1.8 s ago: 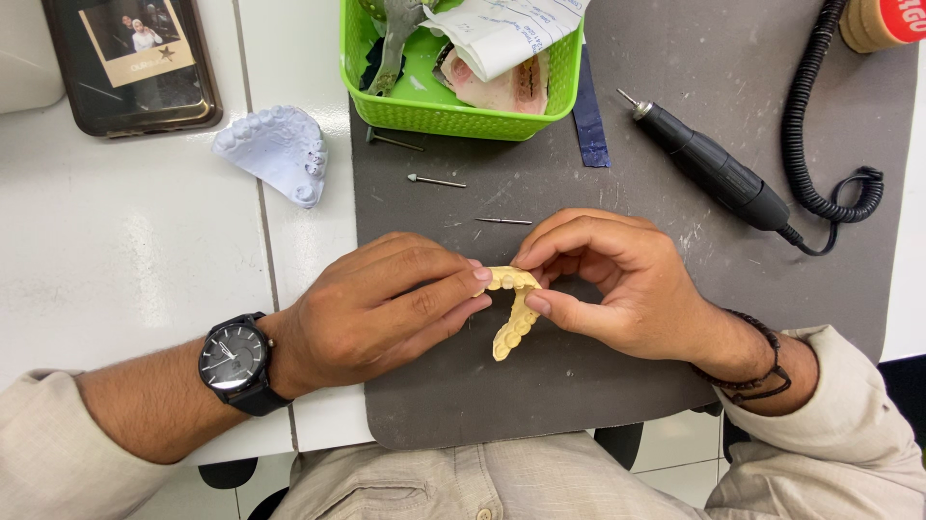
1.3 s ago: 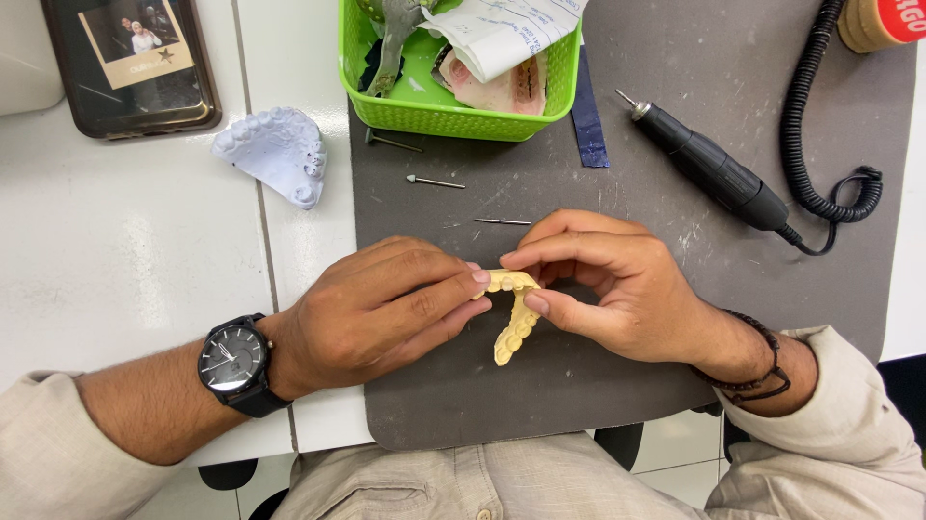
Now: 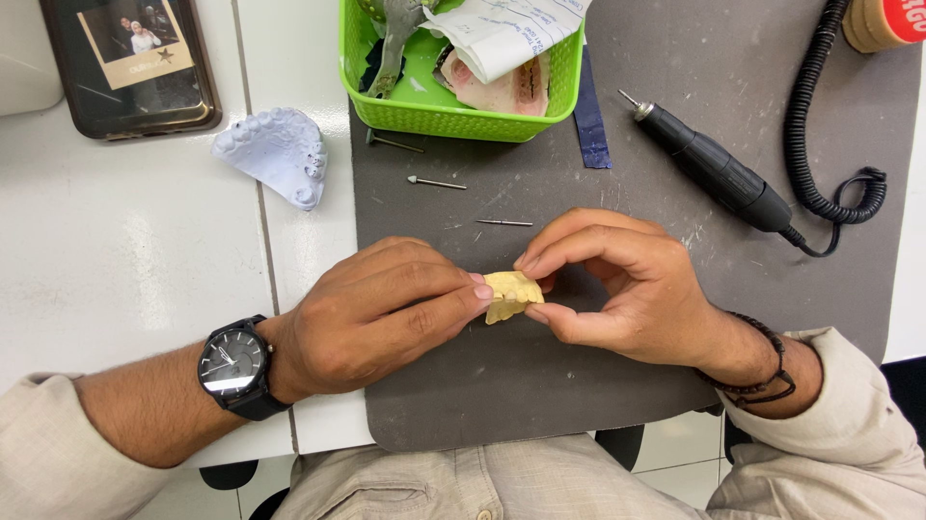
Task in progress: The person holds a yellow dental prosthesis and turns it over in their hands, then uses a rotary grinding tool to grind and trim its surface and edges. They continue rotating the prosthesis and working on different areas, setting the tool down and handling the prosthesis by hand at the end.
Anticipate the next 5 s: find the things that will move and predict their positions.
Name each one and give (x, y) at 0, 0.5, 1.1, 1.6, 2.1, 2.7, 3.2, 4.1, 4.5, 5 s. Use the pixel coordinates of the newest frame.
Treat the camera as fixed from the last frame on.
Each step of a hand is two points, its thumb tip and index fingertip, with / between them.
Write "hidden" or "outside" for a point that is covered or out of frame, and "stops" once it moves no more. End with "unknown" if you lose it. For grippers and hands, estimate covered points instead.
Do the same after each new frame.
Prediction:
yellow dental arch model: (514, 293) (523, 314) (509, 365) (484, 319) (480, 325) (480, 324) (481, 324) (484, 315) (475, 310) (492, 306)
small ivory tooth crown: hidden (513, 310) (490, 311) (474, 313) (473, 317) (475, 317) (475, 317) hidden hidden hidden
left hand: (468, 321)/(482, 289) (480, 350)/(482, 301) (472, 359)/(500, 334) (456, 343)/(456, 308) (448, 349)/(448, 311) (447, 344)/(450, 307) (449, 346)/(451, 308) (456, 336)/(460, 299) (442, 315)/(457, 284) (451, 320)/(477, 290)
right hand: (538, 314)/(530, 269) (538, 302)/(524, 266) (508, 322)/(499, 295) (502, 342)/(500, 293) (502, 349)/(500, 303) (498, 349)/(499, 307) (496, 347)/(486, 299) (499, 337)/(491, 297) (509, 353)/(501, 285) (503, 316)/(485, 270)

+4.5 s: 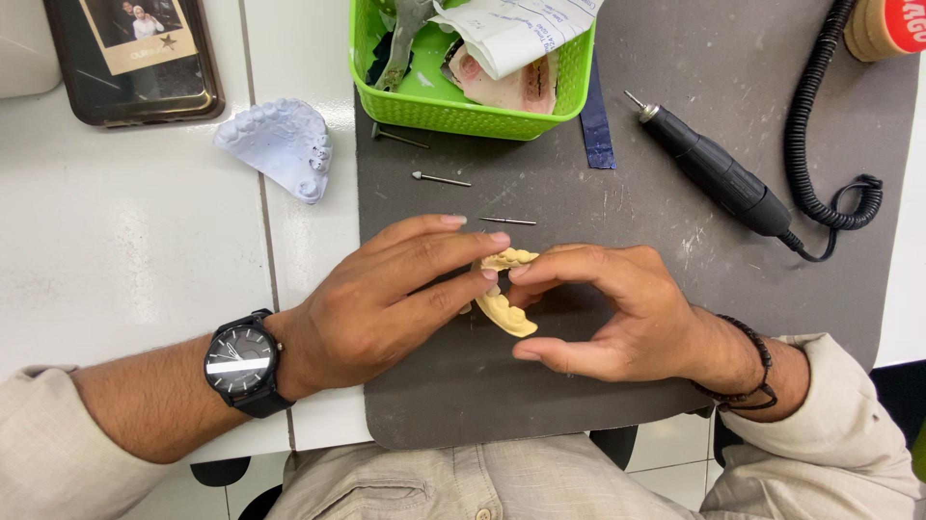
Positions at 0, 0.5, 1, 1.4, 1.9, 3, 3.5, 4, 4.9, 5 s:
yellow dental arch model: (496, 300) (513, 297) (517, 272) (518, 272) (514, 267) (517, 281) (515, 281) (510, 284) (505, 296) (508, 300)
small ivory tooth crown: hidden hidden (503, 256) (504, 262) (503, 266) (501, 268) (502, 272) (493, 278) (489, 292) (489, 293)
left hand: (461, 304)/(482, 271) (470, 310)/(503, 278) (472, 290)/(476, 234) (472, 295)/(476, 242) (466, 291)/(478, 246) (467, 298)/(473, 249) (468, 297)/(470, 254) (464, 304)/(494, 257) (462, 343)/(510, 264) (462, 341)/(510, 270)
right hand: (528, 348)/(525, 275) (521, 309)/(504, 259) (531, 298)/(518, 240) (532, 302)/(519, 247) (529, 303)/(521, 240) (530, 312)/(516, 254) (530, 314)/(522, 253) (526, 316)/(518, 254) (530, 324)/(526, 260) (529, 323)/(525, 260)

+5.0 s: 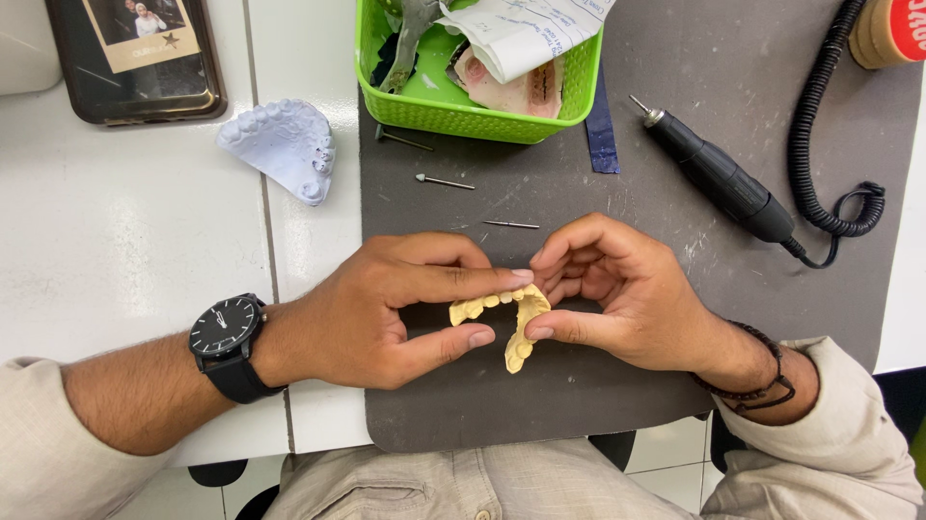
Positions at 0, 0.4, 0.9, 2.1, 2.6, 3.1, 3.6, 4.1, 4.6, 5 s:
small ivory tooth crown: (505, 298) (496, 279) hidden hidden hidden hidden hidden hidden hidden hidden
left hand: (480, 345)/(529, 275) (491, 307)/(495, 257) (486, 312)/(481, 296) (488, 315)/(495, 298) (487, 317)/(492, 303) (486, 307)/(488, 282) (480, 310)/(487, 289) (476, 303)/(497, 279) (472, 313)/(500, 287) (486, 316)/(509, 276)
right hand: (543, 327)/(540, 266) (528, 321)/(530, 263) (516, 332)/(520, 281) (517, 334)/(520, 281) (514, 336)/(515, 285) (513, 321)/(518, 275) (506, 327)/(518, 283) (503, 338)/(501, 268) (505, 344)/(510, 271) (519, 336)/(507, 267)

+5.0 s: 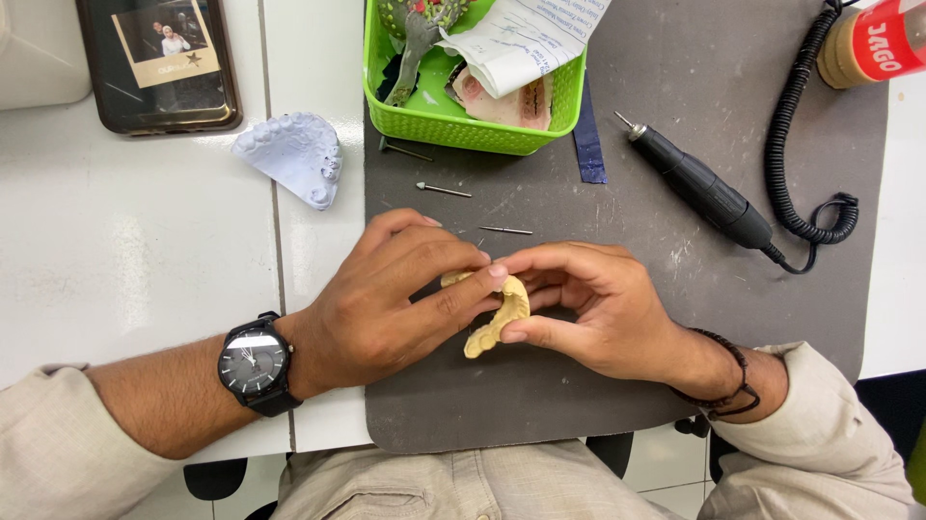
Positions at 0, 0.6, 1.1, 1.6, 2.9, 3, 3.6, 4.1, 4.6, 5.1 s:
yellow dental arch model: (511, 299) (512, 322) (510, 325) (506, 344) (520, 321) (521, 313) (518, 297) stops
small ivory tooth crown: hidden hidden hidden hidden (512, 310) (512, 303) (508, 287) stops
left hand: (479, 310)/(499, 269) (469, 350)/(493, 320) (469, 355)/(491, 331) (469, 395)/(482, 372) (480, 336)/(480, 304) (479, 327)/(475, 298) (481, 316)/(470, 284) (479, 307)/(471, 277) stops
right hand: (511, 331)/(499, 266) (519, 324)/(501, 300) (523, 336)/(509, 300) (511, 351)/(512, 324) (543, 330)/(545, 290) (545, 320)/(544, 283) (544, 294)/(542, 267) stops

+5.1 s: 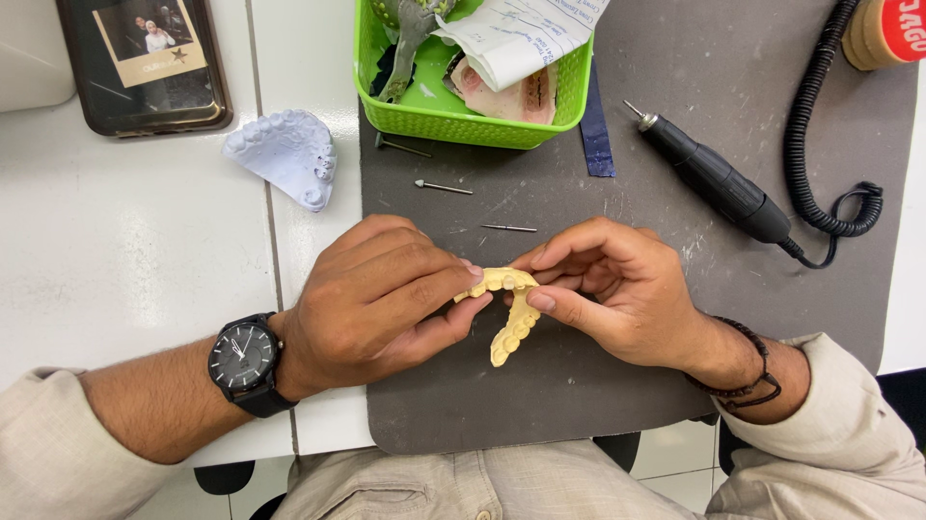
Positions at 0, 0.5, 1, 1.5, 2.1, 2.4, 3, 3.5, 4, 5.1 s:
yellow dental arch model: (518, 293) (522, 294) (522, 295) (522, 295) (501, 305) (500, 302) (514, 300) (507, 277) stops
black rotary grinding handpiece: (716, 181) (716, 181) (716, 181) (716, 181) (716, 181) (716, 181) (716, 181) (716, 181) (716, 181) (615, 252)
small ivory tooth crown: (508, 283) (508, 281) (507, 281) (507, 282) (487, 287) (486, 286) (484, 283) (503, 292) (492, 293) (499, 304)
left hand: (480, 304)/(472, 281) (481, 304)/(473, 278) (481, 306)/(472, 279) (479, 302)/(470, 275) (480, 304)/(480, 276) (476, 302)/(483, 278) (476, 297)/(474, 282) (490, 308)/(497, 279) (481, 308)/(487, 289) (487, 324)/(487, 305)
right hand: (541, 294)/(541, 263) (545, 290)/(541, 261) (546, 288)/(541, 262) (545, 288)/(539, 262) (522, 303)/(519, 266) (514, 305)/(513, 269) (519, 289)/(522, 265) (515, 301)/(507, 291) (503, 295)/(513, 266) (526, 320)/(544, 272)

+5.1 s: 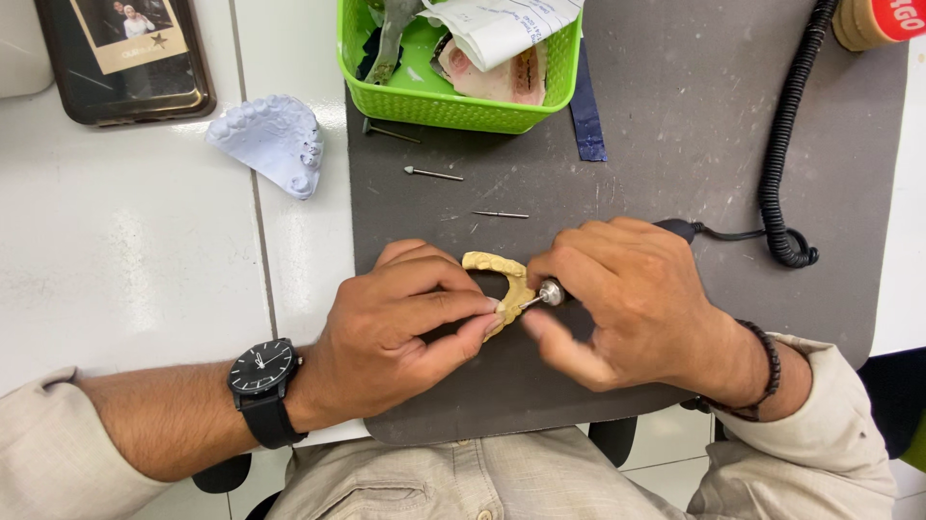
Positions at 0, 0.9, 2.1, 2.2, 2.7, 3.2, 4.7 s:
black rotary grinding handpiece: (615, 261) (610, 279) (613, 281) (614, 282) (620, 282) (627, 280) (629, 283)
small ivory tooth crown: (499, 309) (506, 329) stops
left hand: (488, 329)/(487, 310) (495, 352)/(493, 326) (497, 350)/(494, 326) stops
right hand: (526, 324)/(544, 276) (487, 380)/(549, 312) (485, 381)/(552, 316) (486, 382)/(555, 318) (487, 381)/(555, 317) (489, 385)/(561, 312) (487, 384)/(572, 321)

